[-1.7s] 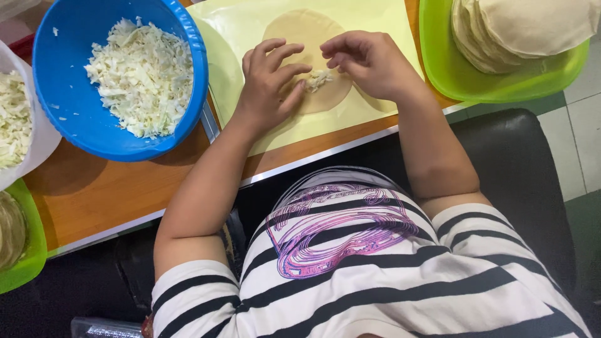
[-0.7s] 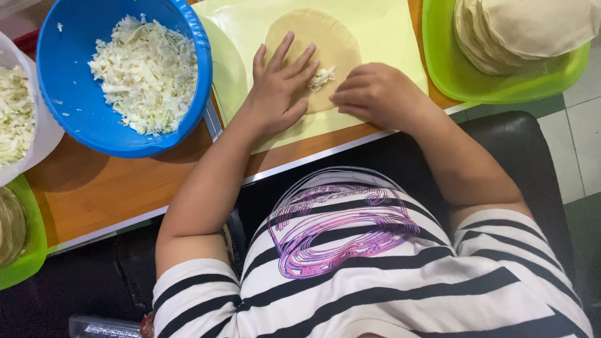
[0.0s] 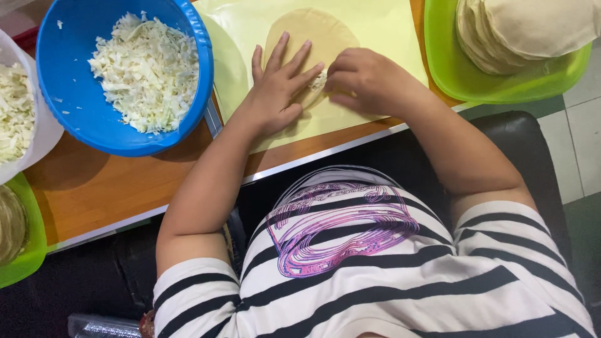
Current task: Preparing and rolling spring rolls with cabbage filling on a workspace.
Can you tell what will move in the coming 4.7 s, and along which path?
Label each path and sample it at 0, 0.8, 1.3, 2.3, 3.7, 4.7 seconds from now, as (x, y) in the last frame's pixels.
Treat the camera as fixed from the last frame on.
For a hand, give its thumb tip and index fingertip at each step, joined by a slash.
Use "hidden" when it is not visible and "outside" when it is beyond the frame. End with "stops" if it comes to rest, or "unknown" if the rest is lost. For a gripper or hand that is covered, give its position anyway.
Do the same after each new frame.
left hand: (299, 112)/(321, 66) (312, 93)/(314, 74) (306, 86)/(312, 76) (314, 97)/(325, 74) (316, 102)/(332, 76) (311, 107)/(322, 75)
right hand: (334, 96)/(332, 90) (322, 66)/(321, 63) (323, 69)/(323, 56) (339, 52)/(344, 42) (375, 82)/(353, 63) (352, 96)/(340, 65)

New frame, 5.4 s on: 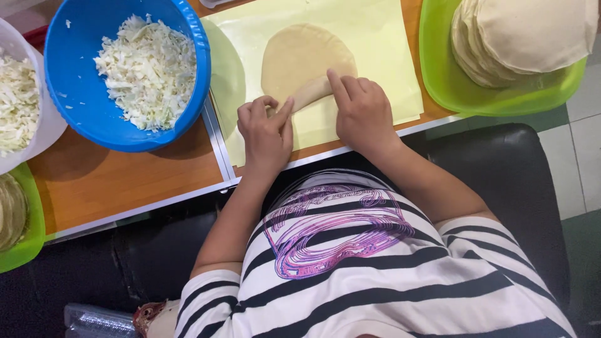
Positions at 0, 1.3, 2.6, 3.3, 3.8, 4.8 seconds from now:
left hand: (289, 119)/(293, 101) (296, 119)/(301, 89) (290, 104)/(292, 100) (292, 89)/(291, 88) (293, 86)/(289, 84) (291, 88)/(286, 82)
right hand: (344, 102)/(332, 73) (326, 87)/(317, 82) (327, 87)/(304, 78) (325, 85)/(313, 77) (326, 89)/(305, 78) (323, 85)/(314, 79)

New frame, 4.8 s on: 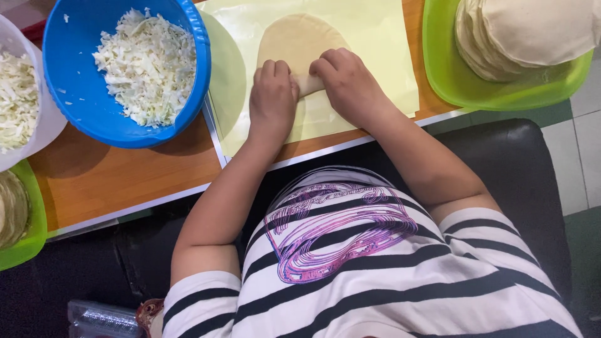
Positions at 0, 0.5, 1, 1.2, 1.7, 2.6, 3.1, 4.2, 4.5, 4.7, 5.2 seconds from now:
left hand: (292, 81)/(287, 75) (296, 85)/(300, 82) (295, 84)/(298, 79) (294, 82)/(298, 78) (300, 100)/(300, 79) (324, 108)/(303, 74) (330, 97)/(341, 70) (310, 73)/(321, 25) (321, 68)/(326, 46) (315, 66)/(322, 48) (306, 65)/(316, 47)
right hand: (325, 78)/(315, 72) (326, 80)/(317, 75) (326, 80)/(317, 75) (325, 80)/(314, 74) (325, 83)/(313, 74) (351, 69)/(358, 50) (350, 70)/(362, 65) (334, 86)/(330, 77) (332, 94)/(325, 87) (331, 94)/(325, 86) (324, 94)/(322, 85)

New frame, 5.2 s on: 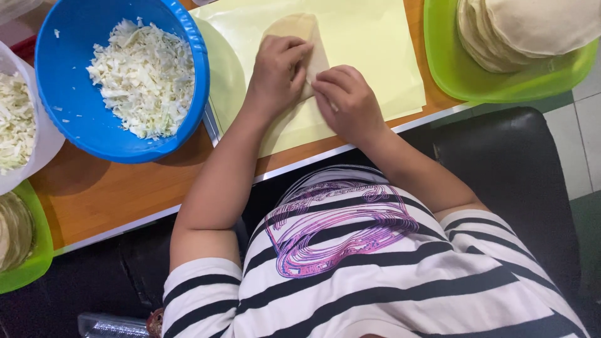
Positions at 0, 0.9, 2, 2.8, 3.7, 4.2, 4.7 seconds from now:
left hand: (299, 66)/(308, 47) (311, 64)/(311, 26) (305, 65)/(304, 29) (289, 64)/(290, 52) (275, 115)/(278, 104) (294, 104)/(291, 88) (302, 90)/(287, 66)
right hand: (318, 93)/(315, 85) (318, 93)/(311, 81) (326, 91)/(317, 82) (325, 98)/(321, 81) (301, 118)/(291, 94) (315, 100)/(303, 80) (312, 98)/(302, 71)

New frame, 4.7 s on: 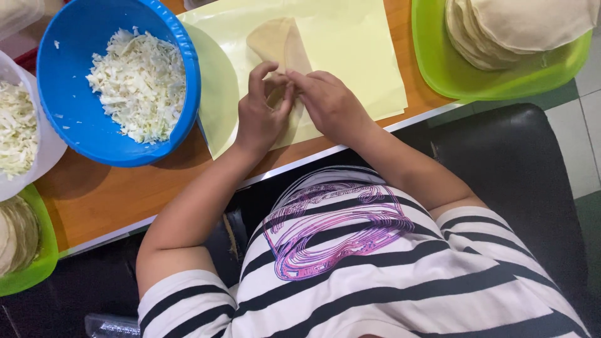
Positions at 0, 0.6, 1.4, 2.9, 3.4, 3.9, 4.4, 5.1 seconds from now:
left hand: (292, 91)/(276, 67) (271, 90)/(271, 54) (284, 51)/(287, 43) (290, 106)/(284, 85) (284, 76)/(282, 68) (279, 59)/(275, 56) (282, 66)/(280, 47) (287, 80)/(282, 66)
right hand: (301, 98)/(290, 72) (305, 95)/(296, 84) (299, 95)/(296, 81) (303, 98)/(293, 85) (302, 72)/(294, 65) (298, 52)/(295, 50) (303, 47)/(303, 42) (310, 85)/(295, 58)

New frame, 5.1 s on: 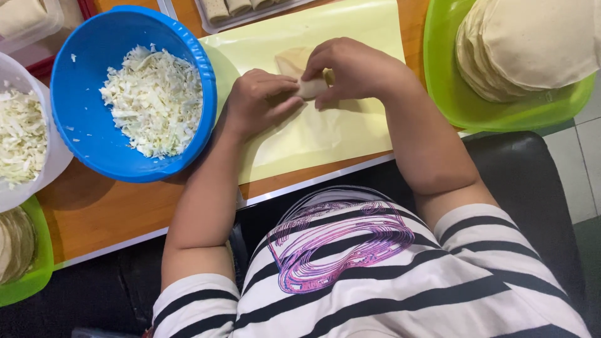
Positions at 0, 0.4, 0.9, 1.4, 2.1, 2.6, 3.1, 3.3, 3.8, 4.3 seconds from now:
round spring roll wrapper with cabbage filling: (307, 81) (302, 73) (299, 65) (295, 64) (295, 58) (284, 63) stops
left hand: (299, 100)/(296, 87) (291, 81)/(289, 72) (280, 67)/(281, 55) (285, 79)/(289, 51) (296, 84)/(280, 37) (285, 75)/(278, 51) (278, 69)/(275, 48) (279, 69)/(276, 50) (277, 68)/(276, 51) (277, 64)/(273, 43)
right hand: (321, 106)/(308, 80) (311, 88)/(306, 69) (306, 62)/(310, 46) (302, 68)/(297, 51) (302, 42)/(291, 46) (303, 54)/(284, 33) (295, 61)/(286, 43) (296, 62)/(287, 40) (295, 61)/(282, 39) (292, 61)/(281, 49)

